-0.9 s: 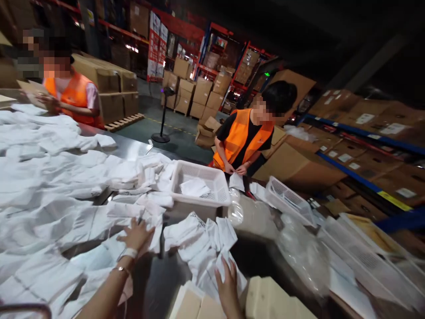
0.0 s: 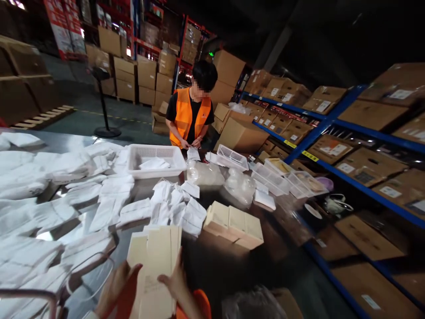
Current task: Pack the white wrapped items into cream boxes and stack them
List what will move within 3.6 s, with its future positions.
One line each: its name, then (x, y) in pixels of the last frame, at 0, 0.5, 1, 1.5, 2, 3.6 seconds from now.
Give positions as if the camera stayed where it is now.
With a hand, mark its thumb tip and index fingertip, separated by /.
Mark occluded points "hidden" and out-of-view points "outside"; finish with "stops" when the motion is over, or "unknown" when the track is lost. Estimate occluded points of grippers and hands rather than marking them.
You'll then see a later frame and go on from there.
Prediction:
cream cardboard box: (158, 270) (147, 280) (164, 290) (174, 302) (177, 295) (183, 316)
right hand: (162, 281)/(170, 243) (175, 266)/(170, 244) (188, 255)/(199, 236) (195, 253)/(204, 230) (187, 259)/(180, 248) unknown

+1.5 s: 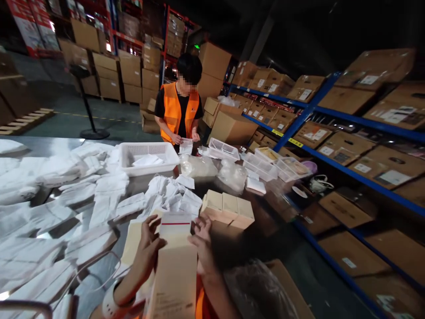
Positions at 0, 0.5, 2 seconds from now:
cream cardboard box: (176, 270) (178, 259) (186, 280)
left hand: (162, 236)/(162, 216) (173, 252)/(178, 227) (186, 250)/(183, 253)
right hand: (192, 230)/(199, 212) (183, 229)/(177, 222) unknown

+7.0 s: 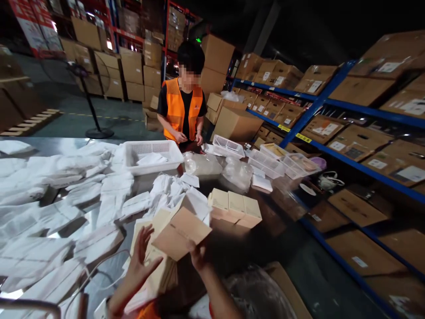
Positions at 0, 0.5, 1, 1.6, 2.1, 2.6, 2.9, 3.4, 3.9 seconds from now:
cream cardboard box: hidden (165, 264) (177, 269) (184, 275) (195, 266) (186, 305) (179, 309) (183, 313) (186, 316)
left hand: (162, 254)/(146, 225) (158, 258)/(150, 244) (171, 233)/(170, 223) (187, 264)/(186, 244) (190, 262)/(189, 243) (189, 267)/(190, 256) (177, 261)/(176, 253) (181, 287)/(183, 283) (183, 287)/(187, 284)

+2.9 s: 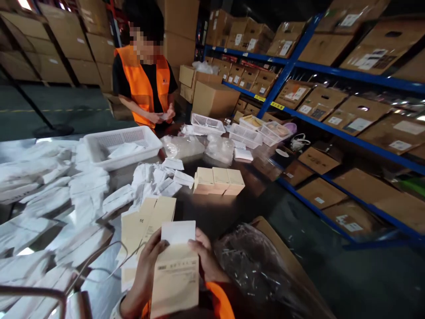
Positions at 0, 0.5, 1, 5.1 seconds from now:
cream cardboard box: (175, 276) (176, 279) (180, 280) (207, 173)
cream cardboard box: (157, 217) (157, 217) (157, 217) (184, 237)
left hand: (167, 239)/(167, 233) (171, 260)/(174, 256) (174, 259)/(179, 256) (174, 227)/(174, 213)
right hand: (190, 242)/(184, 226) (185, 270)/(182, 251) (193, 267)/(187, 259) (205, 207)/(199, 212)

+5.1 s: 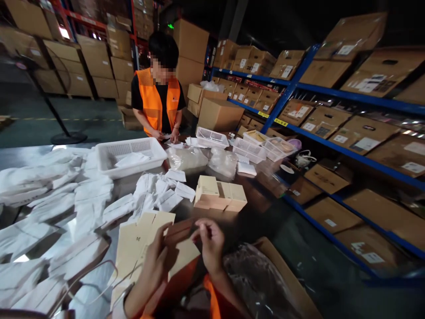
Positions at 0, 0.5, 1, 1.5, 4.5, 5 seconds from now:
cream cardboard box: (181, 255) (182, 263) (182, 263) (180, 284) (163, 229) (156, 255)
left hand: (171, 243)/(173, 228) (179, 246)/(182, 227) (173, 245)/(177, 220) (180, 246)/(181, 234) (141, 244)/(151, 239) (148, 258)/(147, 244)
right hand: (204, 224)/(198, 229) (182, 232)/(172, 232) (223, 232)/(219, 234) (198, 234)/(195, 227) unknown

